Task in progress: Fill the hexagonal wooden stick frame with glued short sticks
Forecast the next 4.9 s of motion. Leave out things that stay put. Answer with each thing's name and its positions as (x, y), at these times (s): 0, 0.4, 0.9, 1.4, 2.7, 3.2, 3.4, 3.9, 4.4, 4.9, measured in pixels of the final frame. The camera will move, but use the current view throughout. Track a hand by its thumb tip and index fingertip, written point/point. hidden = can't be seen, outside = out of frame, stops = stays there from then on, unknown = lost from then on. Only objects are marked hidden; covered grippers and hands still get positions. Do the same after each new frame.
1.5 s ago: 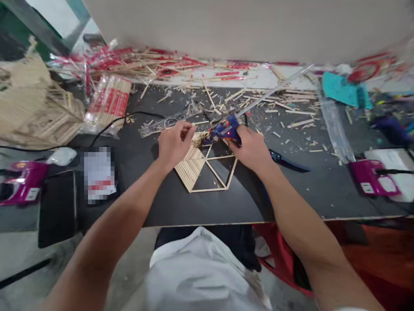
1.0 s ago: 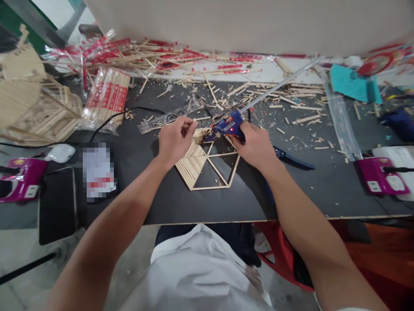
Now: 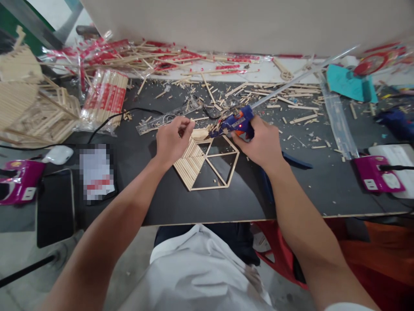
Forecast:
blue hot glue gun: (238, 122) (245, 123) (242, 123) (242, 124) (258, 111) (257, 122) (261, 121) stops
short wooden stick: hidden hidden hidden hidden hidden (193, 138) (206, 142) stops
left hand: (192, 124)/(190, 126) (191, 124)/(190, 126) (191, 124)/(191, 126) (192, 124)/(191, 126) (192, 126)/(196, 129) (199, 136)/(198, 137) (201, 140)/(200, 141) (194, 133)/(192, 137) (197, 135)/(194, 140) (199, 139)/(196, 140)
right hand: (234, 134)/(238, 122) (245, 134)/(245, 121) (245, 134)/(242, 124) (246, 135)/(241, 125) (248, 129)/(258, 121) (244, 125)/(243, 121) (212, 142)/(209, 140) (213, 142)/(212, 144) stops

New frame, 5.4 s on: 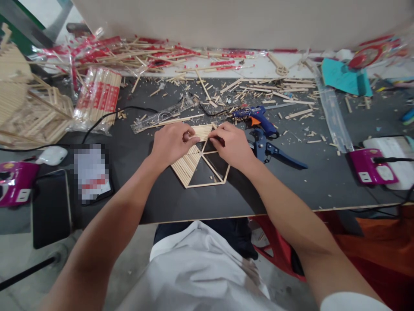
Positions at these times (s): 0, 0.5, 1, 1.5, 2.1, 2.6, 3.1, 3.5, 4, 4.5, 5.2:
left hand: (198, 139)/(193, 136) (196, 137)/(195, 136) (191, 137)/(190, 133) (176, 117)/(182, 124) (180, 127)/(185, 123) (184, 126)/(185, 129) (183, 125)/(185, 132) (175, 118)/(178, 123) (149, 90)/(159, 110) (149, 100)/(145, 93) (187, 130)/(192, 130)
right hand: (213, 139)/(207, 140) (212, 139)/(206, 140) (211, 139)/(206, 140) (211, 139)/(206, 142) (211, 140)/(206, 142) (210, 140)/(206, 141) (213, 138)/(208, 138) (218, 136)/(214, 134) (223, 137)/(218, 135) (221, 138)/(219, 133) (214, 126)/(213, 130)

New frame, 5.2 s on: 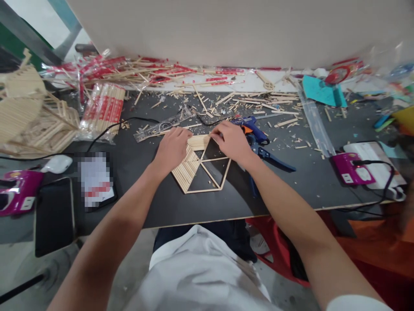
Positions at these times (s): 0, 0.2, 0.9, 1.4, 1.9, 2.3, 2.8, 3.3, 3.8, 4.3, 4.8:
left hand: (186, 138)/(191, 139) (188, 137)/(191, 139) (186, 140)/(193, 139) (186, 140)/(193, 139) (186, 140)/(193, 139) (188, 140)/(194, 139) (187, 140)/(193, 140) (182, 134)/(188, 132) (161, 127)/(167, 127) (191, 146)/(185, 139) (193, 142)/(187, 139)
right hand: (212, 134)/(211, 138) (227, 103)/(227, 109) (215, 134)/(208, 136) (202, 117)/(202, 116) unknown

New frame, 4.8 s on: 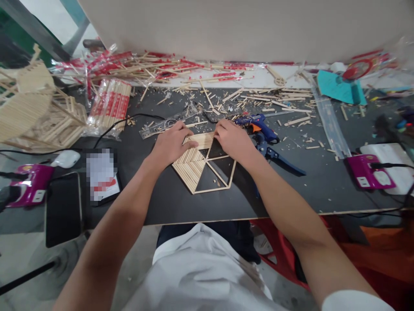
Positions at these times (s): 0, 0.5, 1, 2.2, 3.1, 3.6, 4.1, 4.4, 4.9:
short wooden stick: (173, 142) (173, 142) (173, 142) (203, 138) (203, 147) stops
left hand: (198, 140)/(192, 136) (196, 141)/(193, 137) (172, 135)/(179, 134) (199, 139)/(200, 141) (196, 140)/(196, 141) (201, 147)/(196, 137) (201, 147)/(197, 137) (202, 148)/(197, 139) (201, 148)/(197, 143)
right hand: (217, 134)/(213, 136) (241, 112)/(237, 107) (226, 120)/(217, 105) (205, 139)/(207, 141) (206, 148)/(208, 151) (211, 147)/(209, 151) (211, 147)/(208, 151) (212, 149)/(213, 150) (212, 150)/(215, 150)

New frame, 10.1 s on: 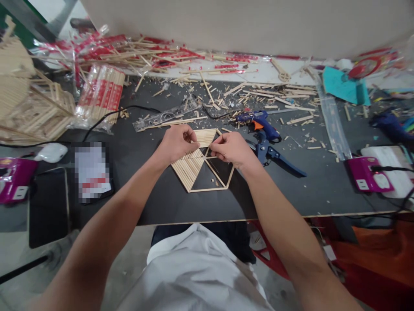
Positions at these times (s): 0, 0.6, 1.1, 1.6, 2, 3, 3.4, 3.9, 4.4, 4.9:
left hand: (197, 146)/(193, 143) (197, 146)/(193, 144) (197, 146)/(193, 143) (197, 146)/(193, 143) (197, 146)/(193, 143) (197, 146)/(194, 143) (197, 146)/(193, 143) (198, 145)/(194, 142) (204, 142)/(210, 139) (198, 137)/(204, 135)
right hand: (211, 150)/(212, 150) (210, 148)/(213, 151) (210, 147)/(212, 149) (210, 148)/(212, 149) (210, 148)/(212, 150) (209, 147)/(212, 147) (209, 149)/(212, 147) (211, 150)/(213, 148) (220, 143)/(222, 143) (253, 161)/(275, 148)

